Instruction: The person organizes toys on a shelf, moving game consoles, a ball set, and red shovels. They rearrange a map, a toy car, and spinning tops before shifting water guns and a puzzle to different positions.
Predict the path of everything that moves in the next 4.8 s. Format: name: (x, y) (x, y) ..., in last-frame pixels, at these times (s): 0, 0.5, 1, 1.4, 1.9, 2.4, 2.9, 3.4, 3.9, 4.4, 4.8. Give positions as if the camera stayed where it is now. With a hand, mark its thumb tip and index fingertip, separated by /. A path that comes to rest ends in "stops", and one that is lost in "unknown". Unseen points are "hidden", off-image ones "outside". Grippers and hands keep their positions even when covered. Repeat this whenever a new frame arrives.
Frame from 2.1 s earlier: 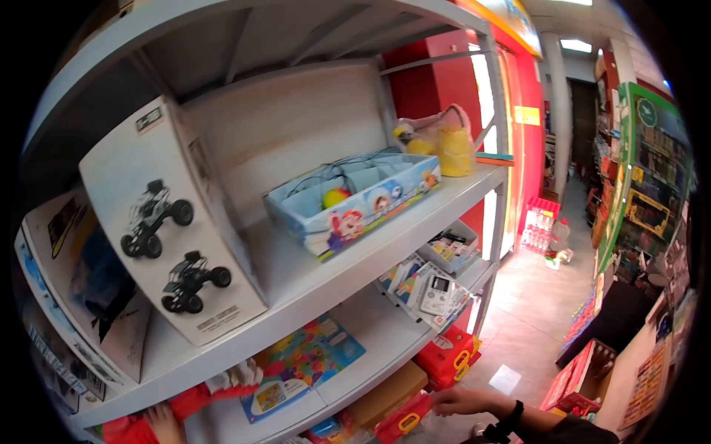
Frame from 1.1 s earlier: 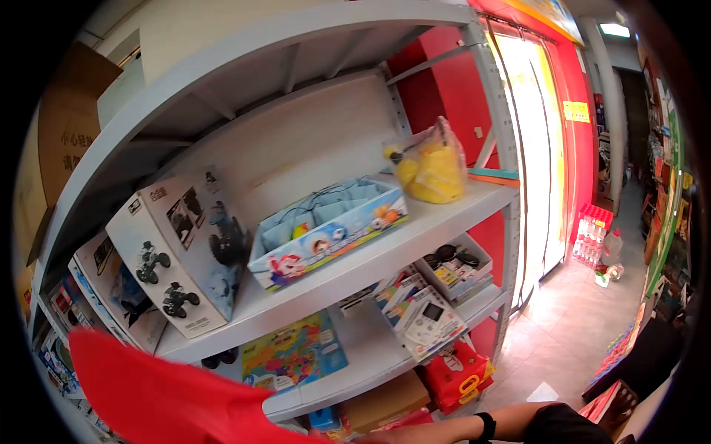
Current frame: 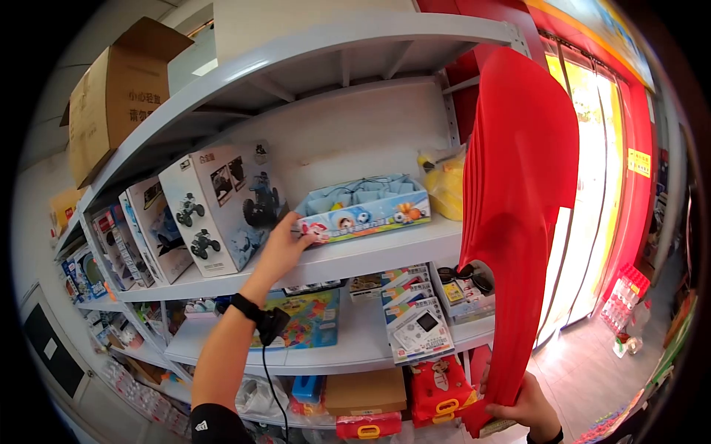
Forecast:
bundle of red toy shovels: (517, 261) (319, 229) (268, 252) (253, 251) (259, 235) (271, 238) (273, 237) (271, 231) (278, 217) (278, 215) (276, 232)
left hand: (314, 236)/(305, 220) (254, 318)/(263, 282) (276, 412)/(249, 344) (238, 368)/(196, 315) (240, 312)/(235, 264) (263, 309)/(261, 266) (268, 291)/(260, 260) (272, 276)/(258, 248) (273, 236)/(262, 217) (263, 238)/(259, 218) (231, 254)/(227, 232)
right hand: (484, 410)/(488, 373) (303, 331)/(302, 309) (249, 359)/(255, 333) (232, 281)/(227, 282) (268, 237)/(241, 252) (284, 241)/(246, 262) (298, 269)/(261, 283) (276, 319)/(282, 301) (298, 346)/(294, 339) (376, 375)/(370, 372) (420, 395)/(416, 392)

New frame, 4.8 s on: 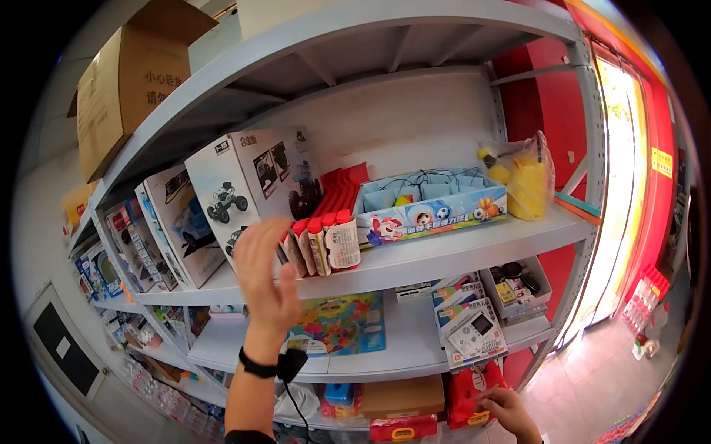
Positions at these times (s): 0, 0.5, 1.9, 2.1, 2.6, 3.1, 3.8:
colorful map puzzle: (337, 324) (337, 324) (274, 329) (277, 328) (276, 328) (259, 356) (284, 413)
left hand: (298, 262)/(288, 231) outside (277, 352)/(271, 344) (273, 343)/(271, 340) (266, 342)/(271, 345) (257, 396)/(262, 391) (269, 423)/(284, 426)
right hand: (483, 402)/(477, 399) (499, 415)/(496, 413) (364, 350)/(383, 337) (367, 344)/(388, 336) (378, 338)/(380, 335) (365, 402)/(369, 394) (421, 433)/(414, 435)

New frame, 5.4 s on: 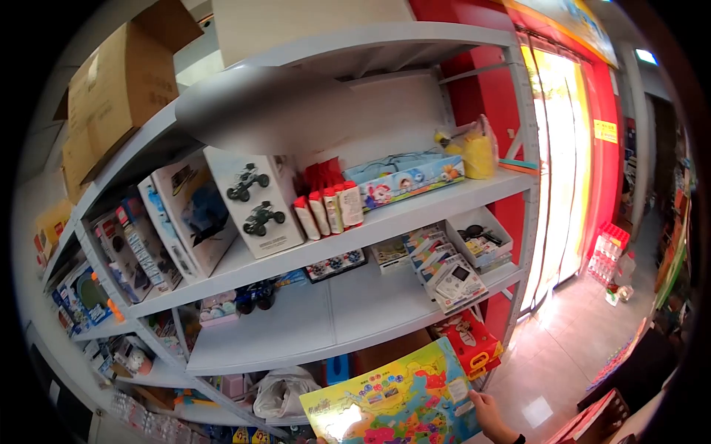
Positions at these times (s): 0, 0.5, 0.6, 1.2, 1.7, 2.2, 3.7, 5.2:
colorful map puzzle: (394, 405) (397, 405) (398, 405) (402, 404) (391, 388) (366, 331) (349, 326) (310, 319)
blue toy quad car: (256, 295) (256, 295) (256, 295) (256, 295) (256, 295) (256, 295) (370, 300) (353, 304)
pink box of spinning tops: (219, 307) (219, 307) (219, 307) (219, 307) (219, 307) (219, 307) (219, 307) (208, 328)

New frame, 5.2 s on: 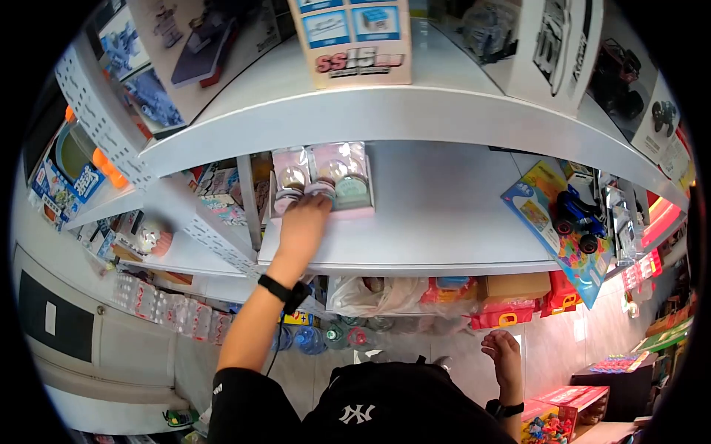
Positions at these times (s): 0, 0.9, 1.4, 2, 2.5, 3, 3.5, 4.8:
pink box of spinning tops: (322, 183) (301, 217) stops
boxed water gun: hidden hidden hidden (389, 82) (418, 128) (452, 200) (443, 231) (440, 242)
left hand: (324, 212)/(323, 209) (306, 260)/(305, 253) (294, 327)/(287, 313) (338, 384)/(332, 379) (330, 362)/(325, 354) (331, 297)/(326, 281) (338, 287)/(335, 274) (334, 360)/(329, 349)
right hand: (499, 335)/(493, 333) (473, 313)/(466, 311) (433, 119)/(436, 97) (444, 75)/(447, 59) (474, 98)/(476, 77) (509, 207)/(511, 174) (493, 243)/(495, 204) (497, 115)/(504, 101)

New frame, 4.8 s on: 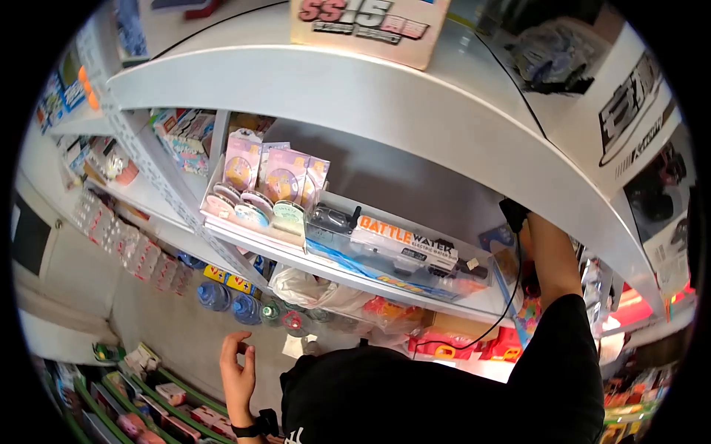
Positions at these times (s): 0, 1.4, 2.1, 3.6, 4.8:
colorful map puzzle: (511, 272) (511, 272) (511, 272) (511, 272) (531, 297)
boxed water gun: hidden (415, 204) (419, 213) (446, 226) (446, 226)
left hand: (252, 349)/(249, 337) (349, 238)/(339, 217) (331, 235)/(321, 195) (289, 112)/(292, 99) (228, 148)/(213, 105)
right hand: (506, 152)/(518, 141) (508, 278)/(539, 221) (487, 294)/(507, 252) (477, 413)/(478, 409) (547, 356)/(541, 345)

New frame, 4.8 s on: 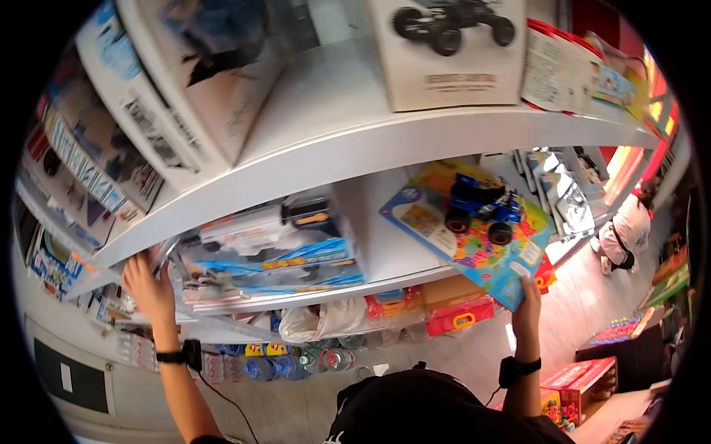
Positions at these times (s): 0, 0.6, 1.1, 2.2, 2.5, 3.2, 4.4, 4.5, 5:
boxed water gun: (283, 277) (283, 277) (283, 277) (283, 277) (283, 277) (272, 210) (291, 204) stops
boxed water gun: (267, 235) (267, 235) (345, 250) (310, 238) (311, 223) (288, 229) (308, 225) (308, 229) (304, 224)
boxed water gun: (164, 253) (169, 261) (176, 270) (278, 314) (294, 270) (278, 266) (296, 261) (301, 262) (302, 261)
left hand: (160, 263)/(139, 248) (173, 279)/(145, 266) (176, 293)/(148, 279) (258, 341)/(238, 306) (277, 286)/(265, 252) (273, 275)/(253, 239) (264, 247)/(253, 217) stops
right hand: (529, 278)/(519, 270) (386, 329)/(409, 269) (401, 274)/(422, 223) (348, 243)/(357, 196) (374, 230)/(368, 197) (328, 191)/(330, 183) (347, 189)/(354, 179) (345, 191)/(349, 182) (363, 192)/(350, 192)

